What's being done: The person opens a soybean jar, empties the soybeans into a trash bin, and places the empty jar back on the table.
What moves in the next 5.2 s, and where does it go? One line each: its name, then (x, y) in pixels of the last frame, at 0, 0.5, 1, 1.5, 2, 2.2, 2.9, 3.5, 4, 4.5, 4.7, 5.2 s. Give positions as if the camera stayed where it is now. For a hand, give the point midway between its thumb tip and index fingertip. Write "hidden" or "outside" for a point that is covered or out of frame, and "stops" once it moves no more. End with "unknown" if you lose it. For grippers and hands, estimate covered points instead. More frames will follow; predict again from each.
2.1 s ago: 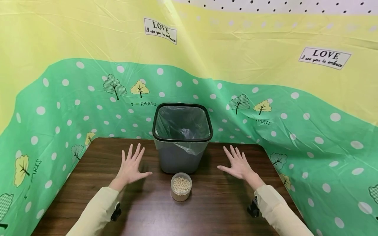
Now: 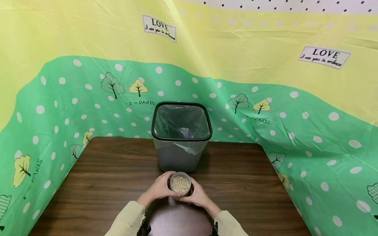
clear plastic jar: (180, 186) (181, 186) (184, 179) (188, 170) (188, 171) (188, 172) (191, 173) (193, 170) (192, 165) stops
round translucent jar lid: (180, 182) (181, 183) (183, 176) (185, 168) (185, 167) (185, 168) (188, 168) (191, 164) (189, 162) (186, 162) stops
left hand: (184, 185) (184, 185) (186, 178) (186, 170) (187, 167) stops
right hand: (186, 188) (186, 187) (190, 180) (192, 171) (193, 170) (193, 171) (196, 172) (197, 168) (196, 166) (193, 166) (195, 164) (194, 168)

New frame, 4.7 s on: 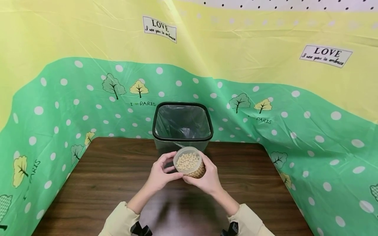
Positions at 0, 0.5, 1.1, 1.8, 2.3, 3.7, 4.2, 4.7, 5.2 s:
clear plastic jar: (191, 164) (189, 166) (190, 166) (189, 169) (190, 174) (189, 180) (190, 182) (189, 178) (190, 178)
round translucent jar lid: (187, 161) (186, 163) (187, 164) (186, 167) (187, 169) (186, 176) (186, 177) (184, 171) (178, 165)
left hand: (185, 164) (186, 166) (186, 166) (185, 169) (185, 171) (186, 174) (185, 175) (184, 171) (178, 167)
right hand: (195, 164) (194, 168) (194, 167) (194, 171) (195, 174) (194, 179) (194, 181) (194, 177) (195, 178)

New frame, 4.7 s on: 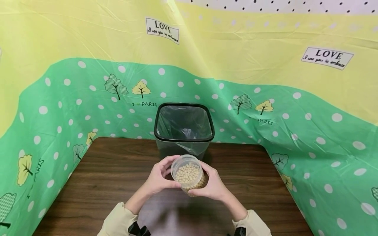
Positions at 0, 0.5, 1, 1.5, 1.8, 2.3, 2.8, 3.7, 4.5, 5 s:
clear plastic jar: (191, 178) (192, 178) (196, 177) (198, 179) (199, 180) (201, 180) (202, 179) (214, 163) (227, 128) (222, 115)
round translucent jar lid: (186, 171) (180, 165) (161, 166) (147, 174) (144, 179) (145, 181) stops
left hand: (186, 171) (180, 167) (161, 168) (148, 177) (146, 180) (147, 184) (146, 186) (155, 142) (165, 129) (165, 129)
right hand: (195, 177) (197, 178) (202, 176) (205, 178) (205, 179) (207, 179) (209, 178) (220, 161) (233, 123) (228, 113)

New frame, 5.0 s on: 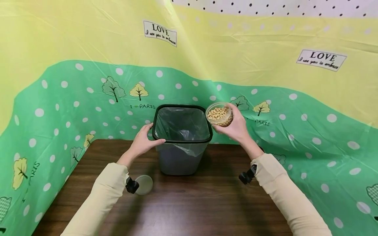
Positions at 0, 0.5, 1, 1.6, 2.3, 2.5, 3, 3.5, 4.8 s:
clear plastic jar: (220, 116) (213, 114) (210, 117) (211, 117) (211, 115) (211, 114) (210, 113) (208, 112) (204, 109)
right hand: (226, 114) (219, 114) (217, 117) (217, 116) (217, 115) (217, 115) (215, 114) (215, 112) (209, 110)

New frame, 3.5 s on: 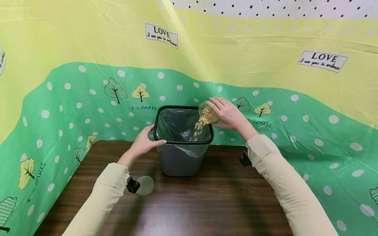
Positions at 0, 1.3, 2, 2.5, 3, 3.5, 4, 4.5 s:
clear plastic jar: (209, 113) (204, 110) (203, 109) (203, 108) (204, 107) (204, 107) (204, 110) (205, 114)
right hand: (215, 113) (210, 111) (208, 111) (208, 109) (208, 109) (208, 109) (208, 112) (210, 113)

